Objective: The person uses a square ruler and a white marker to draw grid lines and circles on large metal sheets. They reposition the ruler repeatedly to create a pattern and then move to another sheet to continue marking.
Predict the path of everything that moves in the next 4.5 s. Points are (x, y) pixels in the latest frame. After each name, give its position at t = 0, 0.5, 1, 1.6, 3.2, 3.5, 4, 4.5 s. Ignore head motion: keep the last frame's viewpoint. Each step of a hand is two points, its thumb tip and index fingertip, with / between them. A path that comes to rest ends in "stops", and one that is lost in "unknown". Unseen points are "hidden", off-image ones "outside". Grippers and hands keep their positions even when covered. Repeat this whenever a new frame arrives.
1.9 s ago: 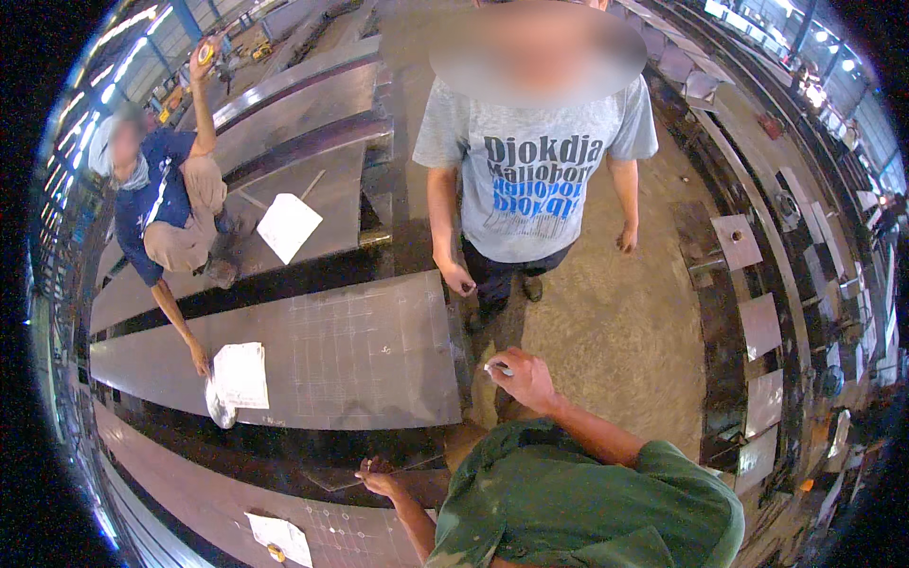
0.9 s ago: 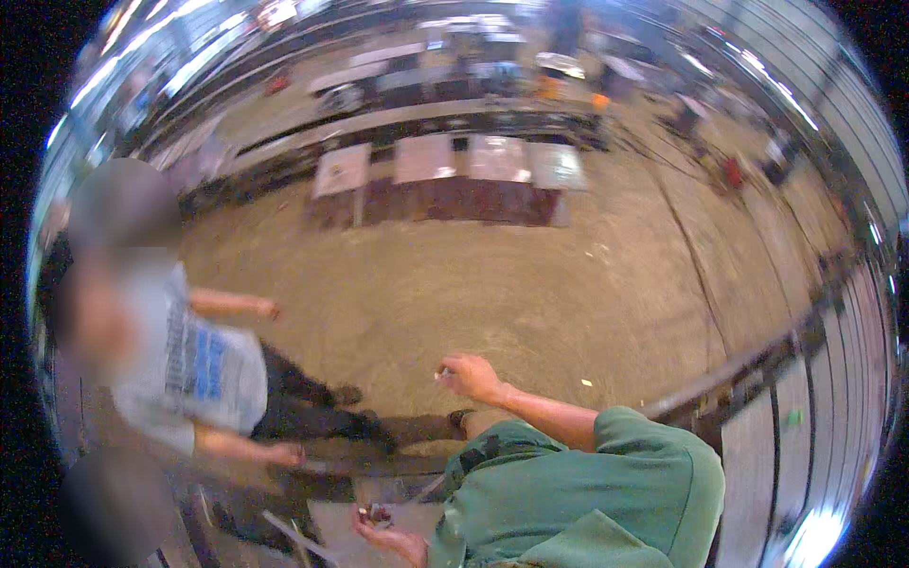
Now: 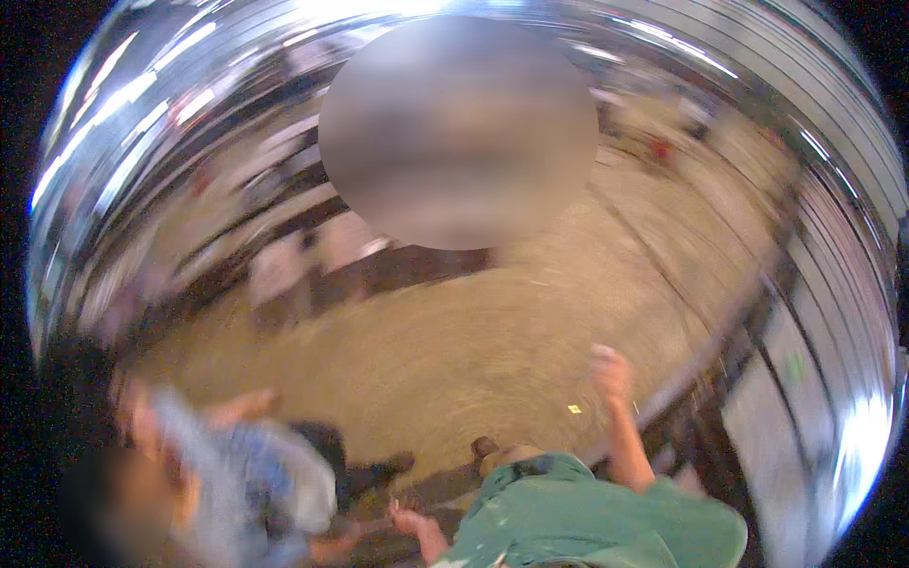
metal L-shaped square ruler: (410, 551) (421, 528) (406, 471) outside (332, 526) (353, 534) hidden hidden
white marker: (601, 351) (710, 332) (772, 386) (722, 563) outside outside outside outside
lit cigarette: (422, 540) (443, 512) (441, 473) outside (341, 515) (375, 523) (471, 536) (498, 522)
left hand: (381, 504)/(385, 500) (433, 513)/(437, 506) (431, 473)/(440, 474) (390, 564)/(406, 563) (337, 507)/(346, 511) (371, 516)/(378, 512) (468, 545)/(462, 539) (492, 524)/(497, 519)
right hand: (592, 364)/(586, 356) (720, 311)/(712, 313) (792, 375)/(787, 368) (748, 551)/(750, 537) outside outside outside outside

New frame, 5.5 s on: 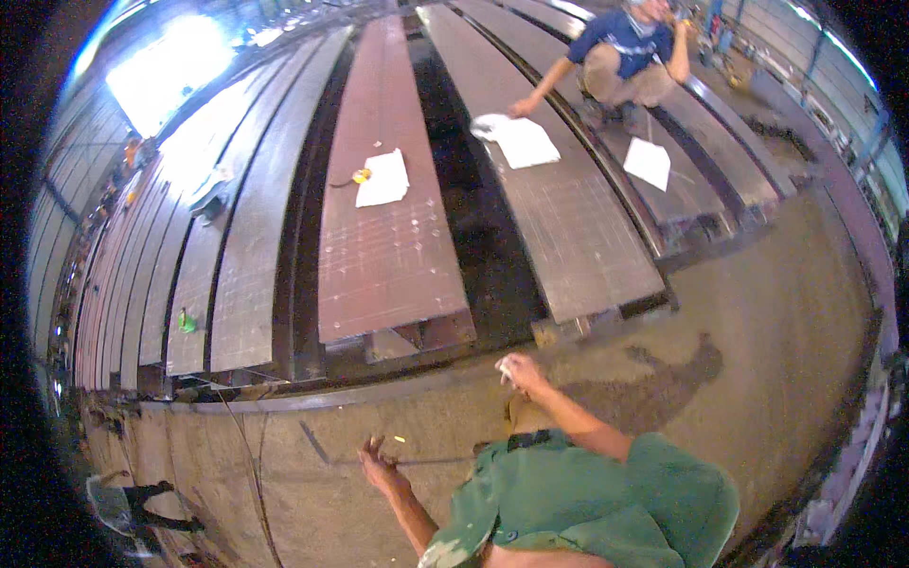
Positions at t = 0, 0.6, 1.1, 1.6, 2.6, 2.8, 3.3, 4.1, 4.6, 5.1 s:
metal L-shaped square ruler: (330, 461) (400, 300) (457, 224) (440, 213) (375, 151) (400, 171) (440, 197) (445, 200) (464, 219) (452, 239)
white marker: (504, 369) (573, 323) (620, 329) (573, 324) (555, 311) (551, 312) (547, 317) (542, 304) (540, 315) (548, 332)
lit cigarette: hidden hidden hidden (469, 243) (412, 182) (420, 211) (447, 237) (448, 244) (455, 257) (446, 259)
left hand: (361, 451)/(369, 440) (443, 306)/(448, 303) (480, 244)/(493, 254) (459, 230)/(472, 241) (403, 182)/(411, 184) (408, 200)/(418, 207) (435, 221)/(446, 236) (443, 227)/(450, 241) (454, 244)/(453, 254) (445, 249)/(447, 259)
right hand: (504, 363)/(497, 369) (574, 318)/(569, 317) (622, 324)/(617, 324) (578, 320)/(572, 320) (558, 304)/(552, 307) (553, 302)/(547, 304) (553, 307)/(546, 310) (545, 300)/(539, 301) (547, 310)/(541, 311) (552, 315)/(552, 319)

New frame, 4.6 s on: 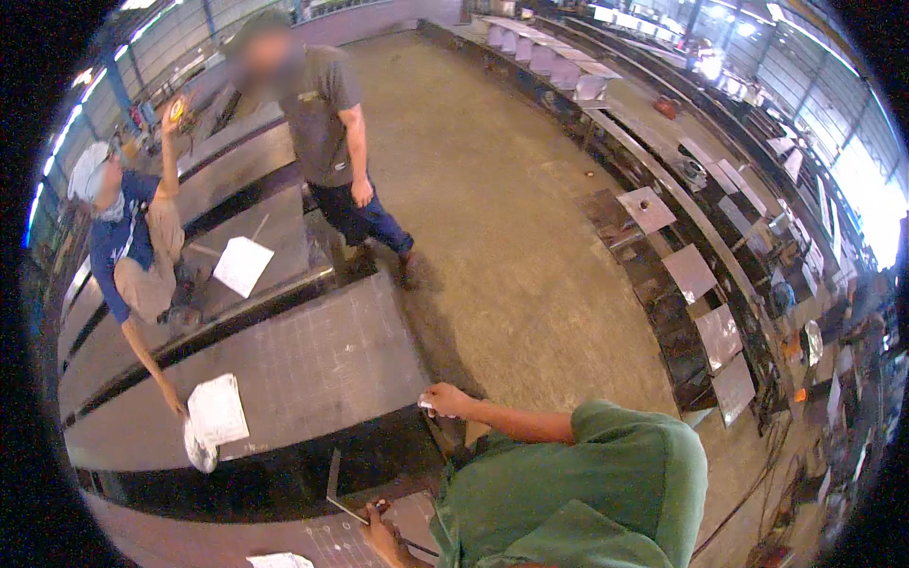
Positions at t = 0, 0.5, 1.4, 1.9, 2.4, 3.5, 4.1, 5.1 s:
metal L-shaped square ruler: (331, 496) (360, 508) (369, 529) (375, 515) (380, 509) stops
white marker: (426, 405) (440, 394) (368, 388) (340, 407) (339, 412) (307, 418) (304, 422) (284, 428)
lit cigarette: (381, 503) (389, 514) (390, 503) (396, 502) (401, 493) (398, 497) (398, 495) (406, 496)
left hand: (367, 506)/(375, 505) (378, 516)/(386, 512) (382, 509)/(389, 503) (386, 509)/(397, 502) (394, 502)/(404, 496) (388, 504)/(399, 501) (389, 501)/(402, 500) (397, 504)/(407, 503)
right hand: (422, 397)/(420, 403) (421, 391)/(422, 390) (370, 388)/(362, 384) (344, 408)/(337, 404) (342, 412)/(335, 409) (311, 419)/(306, 416) (305, 421)/(300, 418) (284, 429)/(279, 427)

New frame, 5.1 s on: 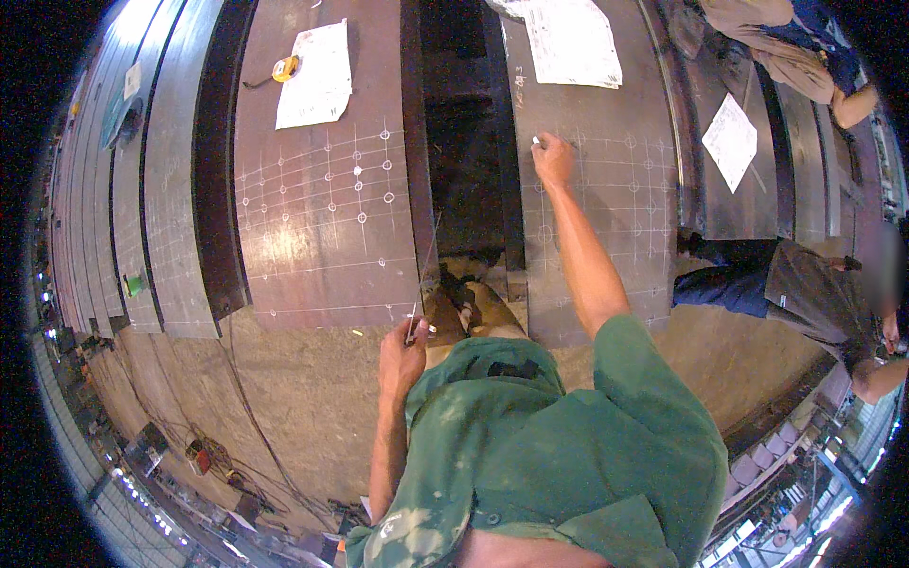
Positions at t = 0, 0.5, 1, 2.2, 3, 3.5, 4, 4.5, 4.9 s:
metal L-shaped square ruler: (422, 284) (432, 277) (449, 286) (400, 380) (321, 418) outside outside outside outside
white marker: (537, 142) (552, 152) (587, 269) (510, 381) (530, 382) (547, 400) (573, 415) (563, 415) (554, 416)
lit cigarette: (430, 329) (439, 324) hidden hidden (364, 429) (460, 552) outside outside outside
left hand: (423, 322)/(420, 320) (435, 315)/(432, 315) (443, 317)/(441, 314) (396, 404)/(399, 398) (342, 433)/(364, 422) outside/(455, 540) outside outside outside
right hand: (536, 142)/(540, 135) (546, 138)/(552, 129) (588, 253)/(592, 242) (512, 374)/(510, 371) (528, 380)/(530, 381) (545, 400)/(549, 398) (571, 413)/(574, 411) (543, 425)/(542, 425) (562, 388)/(562, 388)

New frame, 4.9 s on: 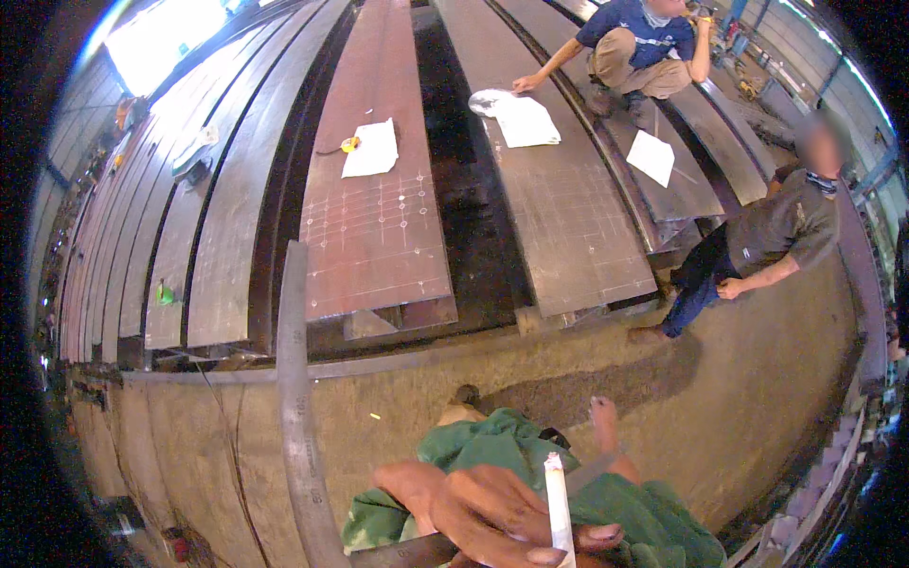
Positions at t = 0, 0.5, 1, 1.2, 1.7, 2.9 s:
metal L-shaped square ruler: (321, 540) (521, 432) (783, 490) (813, 490) (777, 475) hidden
white marker: (600, 441) (588, 441) (621, 481) (632, 495) (578, 534) outside
lit cigarette: (558, 508) (674, 495) (781, 518) (792, 519) (750, 513) (697, 482)
left hand: (448, 540)/(555, 556) (574, 483)/(644, 519) (768, 493)/(786, 509) (796, 492)/(801, 507) (754, 509)/(747, 514) (701, 485)/(697, 476)
right hand: (600, 398)/(601, 403) (579, 434)/(581, 436) (588, 497)/(582, 502) (634, 489)/(629, 492) (584, 533)/(572, 534) outside

